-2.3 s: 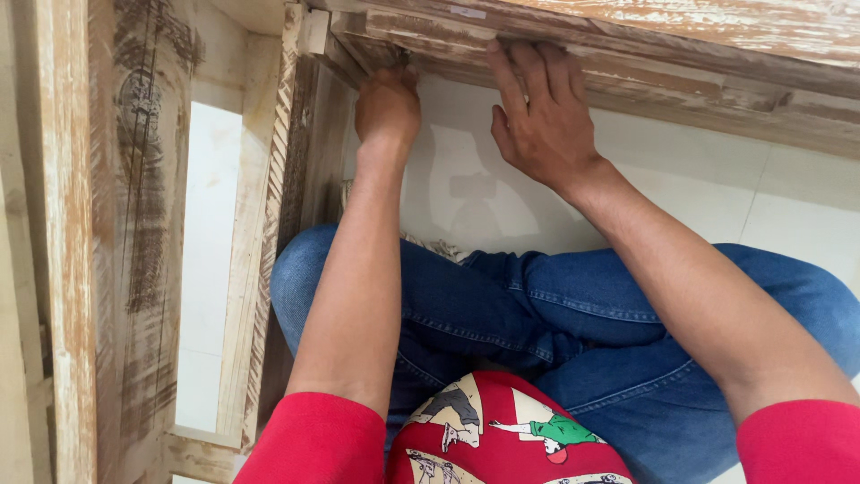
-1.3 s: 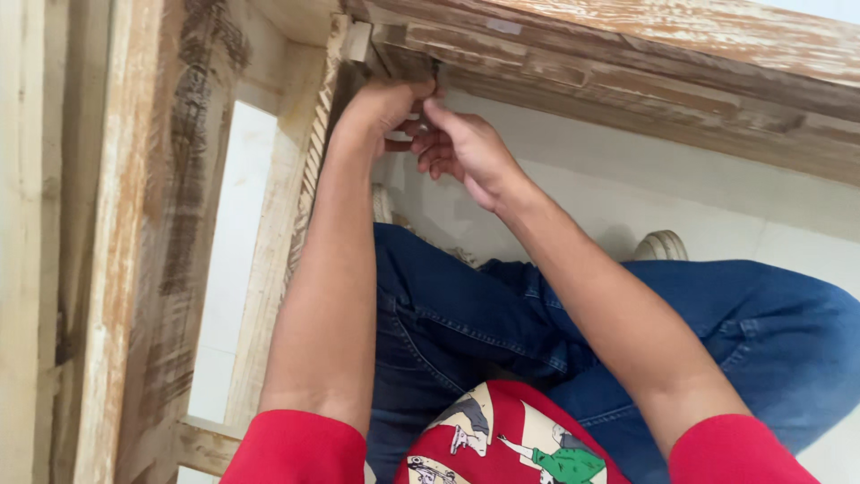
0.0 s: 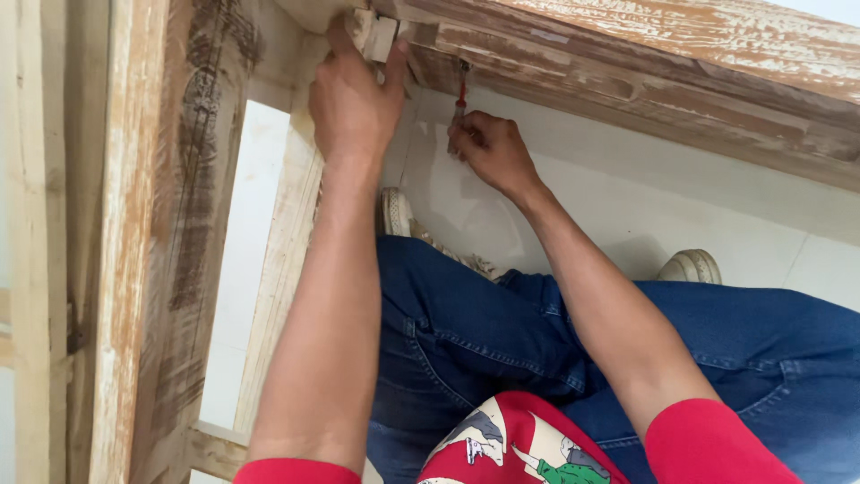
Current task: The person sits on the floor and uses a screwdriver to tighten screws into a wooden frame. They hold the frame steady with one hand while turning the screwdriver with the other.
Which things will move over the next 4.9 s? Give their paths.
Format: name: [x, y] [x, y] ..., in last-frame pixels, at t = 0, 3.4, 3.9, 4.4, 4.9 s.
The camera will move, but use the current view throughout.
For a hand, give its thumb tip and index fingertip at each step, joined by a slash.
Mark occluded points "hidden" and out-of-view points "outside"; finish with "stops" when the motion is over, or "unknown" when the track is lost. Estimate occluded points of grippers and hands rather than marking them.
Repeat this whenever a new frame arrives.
small screwdriver with clear and red handle: [461, 104] [458, 126] [460, 125] [452, 121] [448, 123]
right hand: [452, 129]/[452, 143] [444, 138]/[456, 144] [445, 134]/[455, 140] [449, 109]/[444, 128] [437, 134]/[433, 122]

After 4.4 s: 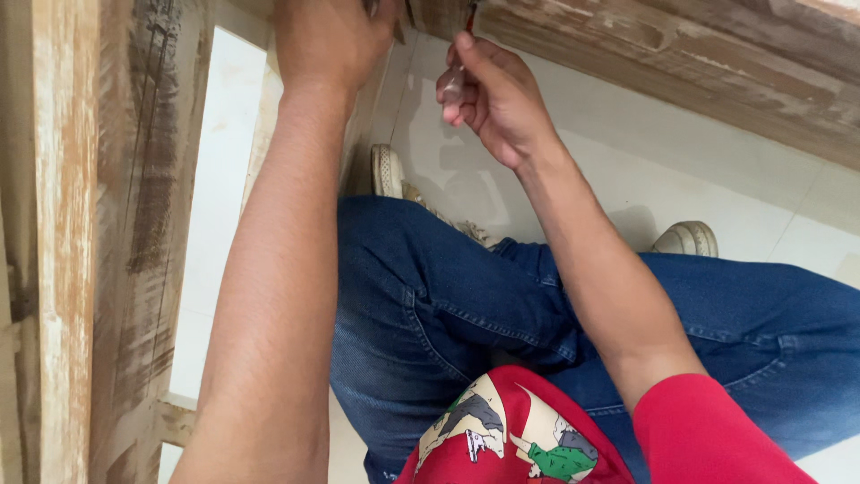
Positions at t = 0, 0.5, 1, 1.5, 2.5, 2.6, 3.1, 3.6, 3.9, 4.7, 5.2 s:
right hand: [459, 41]/[450, 66] [442, 72]/[437, 58] [453, 77]/[454, 73] [453, 49]/[455, 75] [441, 78]/[442, 86] [442, 62]/[440, 78] [440, 69]/[439, 80] [442, 83]/[444, 84] [450, 52]/[445, 73] [460, 60]/[458, 53] [443, 62]/[441, 75]

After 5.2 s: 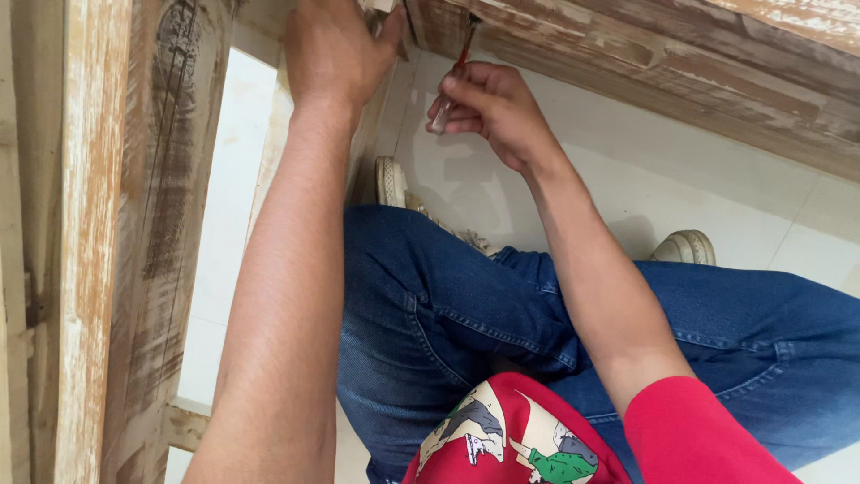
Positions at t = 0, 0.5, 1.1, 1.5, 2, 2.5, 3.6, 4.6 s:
small screwdriver with clear and red handle: [456, 77] [455, 75] [457, 77] [475, 65] [467, 58] [454, 77] [467, 54] [455, 59]
left hand: [399, 5]/[349, 18] [398, 3]/[354, 1] [398, 1]/[350, 22] [399, 4]/[350, 8] [398, 5]/[349, 23] [398, 1]/[350, 14] [392, 4]/outside [393, 5]/outside
right hand: [444, 80]/[443, 92] [445, 79]/[444, 87] [445, 96]/[446, 95] [476, 51]/[464, 62] [462, 71]/[461, 63] [446, 81]/[444, 85] [461, 68]/[457, 64] [462, 41]/[456, 52]

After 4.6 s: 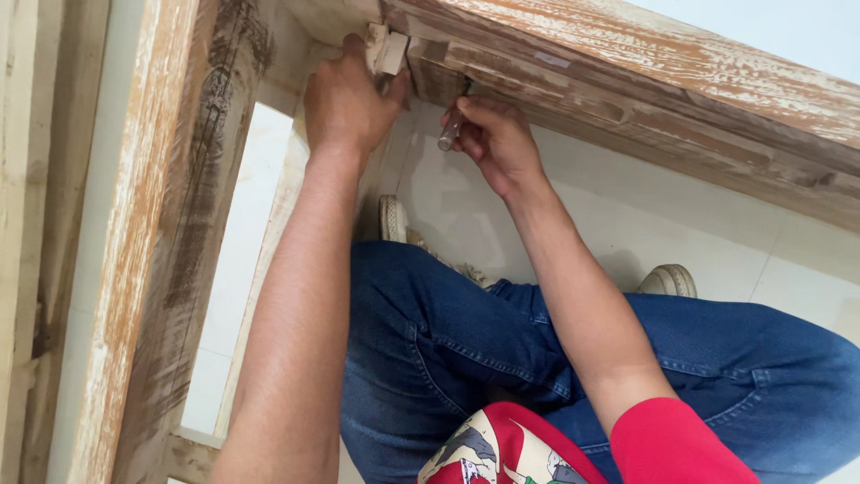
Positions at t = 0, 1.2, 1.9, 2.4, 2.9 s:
right hand: [460, 104]/[455, 113] [461, 121]/[455, 117] [465, 104]/[461, 114] [459, 117]/[460, 111] [455, 111]/[446, 124]

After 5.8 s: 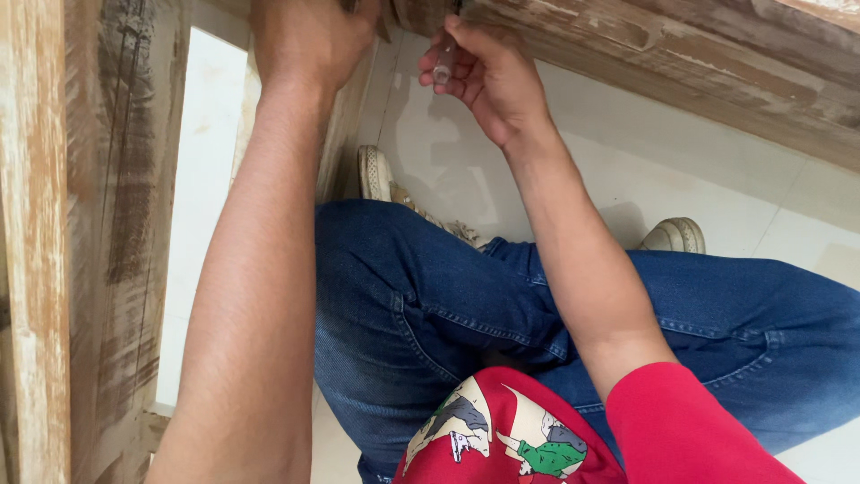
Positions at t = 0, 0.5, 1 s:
right hand: [449, 20]/[436, 44] [436, 45]/[433, 59] [433, 61]/[429, 69]

